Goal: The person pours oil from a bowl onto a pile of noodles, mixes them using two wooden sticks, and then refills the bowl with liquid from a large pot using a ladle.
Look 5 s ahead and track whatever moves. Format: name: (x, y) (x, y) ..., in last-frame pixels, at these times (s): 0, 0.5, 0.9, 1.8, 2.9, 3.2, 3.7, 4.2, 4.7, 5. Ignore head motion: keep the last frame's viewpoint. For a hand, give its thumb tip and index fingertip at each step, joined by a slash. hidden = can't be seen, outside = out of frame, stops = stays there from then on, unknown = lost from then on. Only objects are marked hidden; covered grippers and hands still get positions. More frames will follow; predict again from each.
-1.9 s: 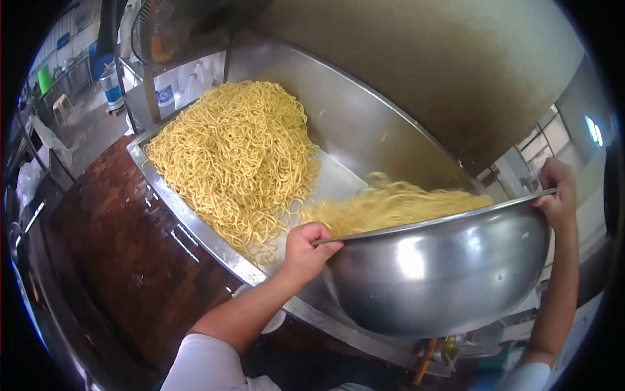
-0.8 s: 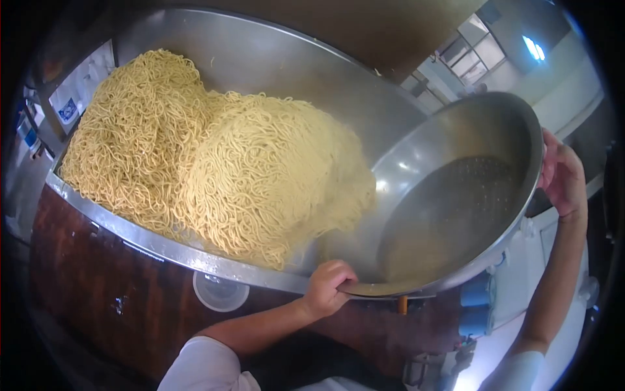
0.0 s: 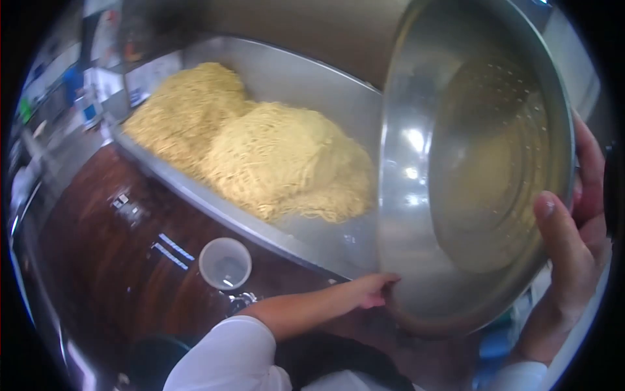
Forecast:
large steel colander basin: (474, 166) outside hidden hidden hidden hidden hidden hidden hidden hidden
left hand: (398, 275)/(400, 280) (320, 338)/(323, 327) outside unknown

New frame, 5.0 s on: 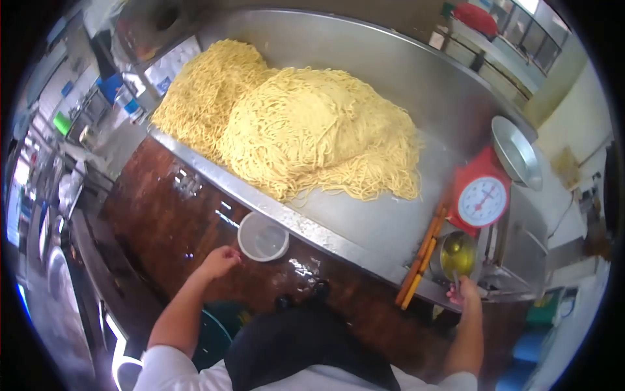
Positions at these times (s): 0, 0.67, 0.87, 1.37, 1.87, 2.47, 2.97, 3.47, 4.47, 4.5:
small steel oil bowl: (455, 256) (467, 239) (452, 222) (319, 169) (225, 129) (202, 119) (211, 105) (202, 114) (243, 126) (242, 125)
small metal ladle: (455, 268) (468, 255) (457, 242) (330, 184) (220, 124) (245, 83) (214, 98) (296, 62) (294, 81) (297, 72)
left hand: (238, 261)/(239, 258) (293, 252)/(293, 251) (343, 230)/(343, 236) (302, 185)/(307, 174) (215, 143)/(222, 140) (191, 130)/(197, 129) (199, 114)/(202, 116) (187, 121)/(194, 120) (223, 131)/(231, 132) (223, 130)/(231, 131)
right hand: (460, 274)/(453, 281) (472, 259)/(465, 266) (462, 243)/(457, 253) (352, 184)/(364, 198) (238, 133)/(246, 126) (269, 87)/(270, 88) (238, 93)/(240, 96) (316, 72)/(318, 72) (322, 86)/(320, 86) (325, 82)/(322, 80)

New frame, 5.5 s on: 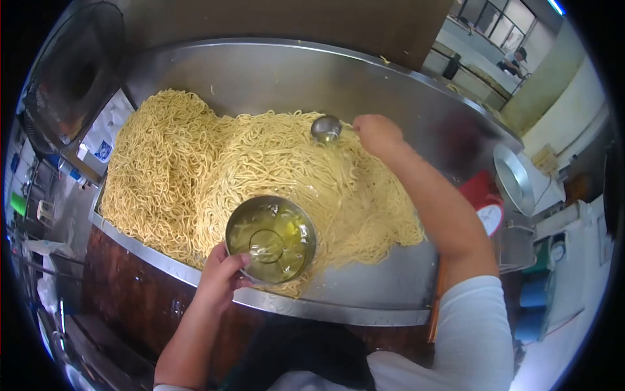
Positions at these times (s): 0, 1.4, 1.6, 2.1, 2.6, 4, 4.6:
small steel oil bowl: (270, 239) (309, 258) (316, 252) (211, 271) (236, 280) (293, 283) (193, 228)
small metal ladle: (333, 128) (348, 165) (332, 245) (279, 241) (341, 251) (372, 127) (202, 216)
left hand: (248, 253)/(250, 241) (284, 272)/(284, 259) (295, 263)/(293, 255) (192, 286)/(196, 272) (214, 295)/(219, 280) (271, 300)/(270, 275) (176, 241)/(182, 233)
right hand: (367, 138)/(361, 138) (397, 170)/(380, 164) (378, 236)/(371, 237) (317, 235)/(318, 235) (369, 250)/(374, 249) (395, 141)/(392, 138) (245, 193)/(238, 196)

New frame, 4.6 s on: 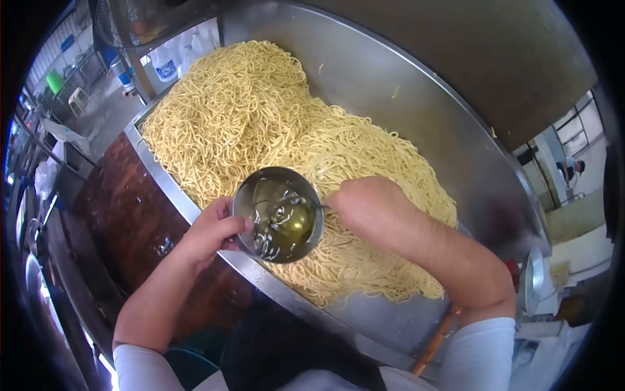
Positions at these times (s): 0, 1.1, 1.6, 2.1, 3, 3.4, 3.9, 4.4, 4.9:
pile of pale yellow noodles: (356, 200) (356, 200) (356, 200) (356, 200) (356, 200) (356, 200) (369, 220) (365, 212) (363, 213)
small steel oil bowl: (277, 214) (336, 295) (431, 351) (456, 350) stops
small metal ladle: (298, 208) (367, 300) (442, 359) (461, 361) (458, 355) stops
brown wooden stick: (471, 360) (471, 360) (468, 360) (458, 372) (388, 320) (341, 305) (469, 276) (471, 282) (434, 317)
orange wooden stick with dark bands: (436, 339) (436, 339) (447, 333) (428, 341) (413, 337) (381, 235) (426, 353) (407, 318) (451, 281)
left hand: (250, 220)/(254, 210) (307, 292)/(313, 268) (413, 350)/(416, 338) (449, 346)/(449, 340) (281, 314)/(283, 298) (307, 269)/(294, 263) (444, 259)/(437, 249) (431, 253)/(415, 246) (376, 289)/(364, 279)
right hand: (351, 205)/(339, 201) (387, 311)/(386, 294) (415, 370)/(435, 361) (405, 386)/(422, 372) outside/(414, 390) (382, 291)/(375, 294) outside/(433, 390) (422, 340)/(416, 327) (461, 304)/(457, 302)

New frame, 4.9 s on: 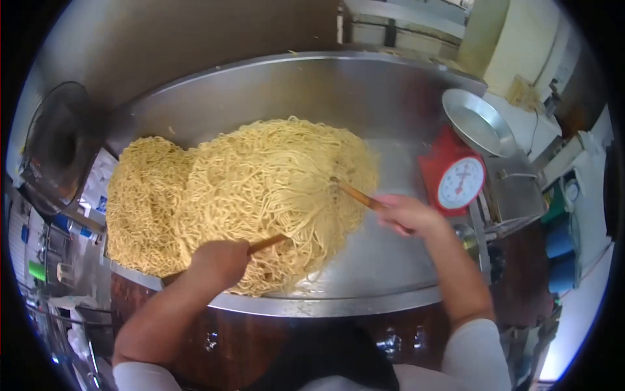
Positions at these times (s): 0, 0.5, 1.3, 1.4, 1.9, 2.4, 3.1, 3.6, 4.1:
pile of pale yellow noodles: (278, 200) (300, 203) (306, 206) (316, 211) (299, 209) (284, 204) (285, 201) (268, 214) (278, 207)
brown wooden stick: (244, 250) (291, 226) (282, 212) (320, 202) (186, 221) (116, 290) (192, 196) (129, 312) (211, 263)
orange wooden stick with dark bands: (361, 198) (470, 282) (479, 273) (493, 271) (456, 259) (350, 255) (219, 234) (340, 269) (242, 270)
left hand: (249, 255)/(240, 252) (307, 232)/(298, 228) (294, 213)/(285, 212) (336, 204)/(329, 201) (175, 230)/(171, 230) (125, 311)/(128, 311) (199, 200)/(200, 201) (133, 316)/(135, 322) (251, 245)/(248, 244)
right hand: (378, 212)/(375, 213) (510, 330)/(511, 310) (520, 308)/(519, 289) (515, 318)/(517, 298) (546, 316)/(552, 287) (247, 165)/(252, 166) (255, 232)/(249, 223) (450, 283)/(442, 265) (350, 284)/(341, 258)

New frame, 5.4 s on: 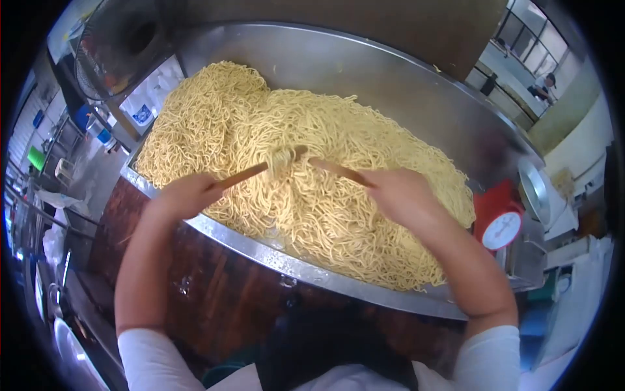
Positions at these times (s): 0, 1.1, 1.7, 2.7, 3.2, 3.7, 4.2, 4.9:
pile of pale yellow noodles: (342, 188) (376, 173) (364, 162) (432, 201) (442, 211) (384, 182) (359, 182) (361, 188)
brown wooden stick: (227, 183) hidden (193, 139) (283, 218) (269, 214) (283, 223) (263, 209) (265, 138)
orange wooden stick with dark bands: (353, 177) (457, 225) (400, 197) (497, 264) (500, 254) (456, 217) (383, 158) (364, 175)
left hand: (221, 190)/(212, 192) (297, 130)/(290, 128) (173, 149)/(167, 156) (285, 225)/(268, 223) (263, 228)/(248, 226) (286, 228)/(267, 227) (286, 217)/(273, 214) (263, 144)/(255, 144)
right hand: (376, 188)/(374, 186) (515, 280)/(515, 266) (432, 223)/(430, 215) (528, 285)/(526, 281) (533, 286)/(532, 275) (508, 242)/(500, 221) (398, 167)/(399, 171) (383, 188)/(382, 193)

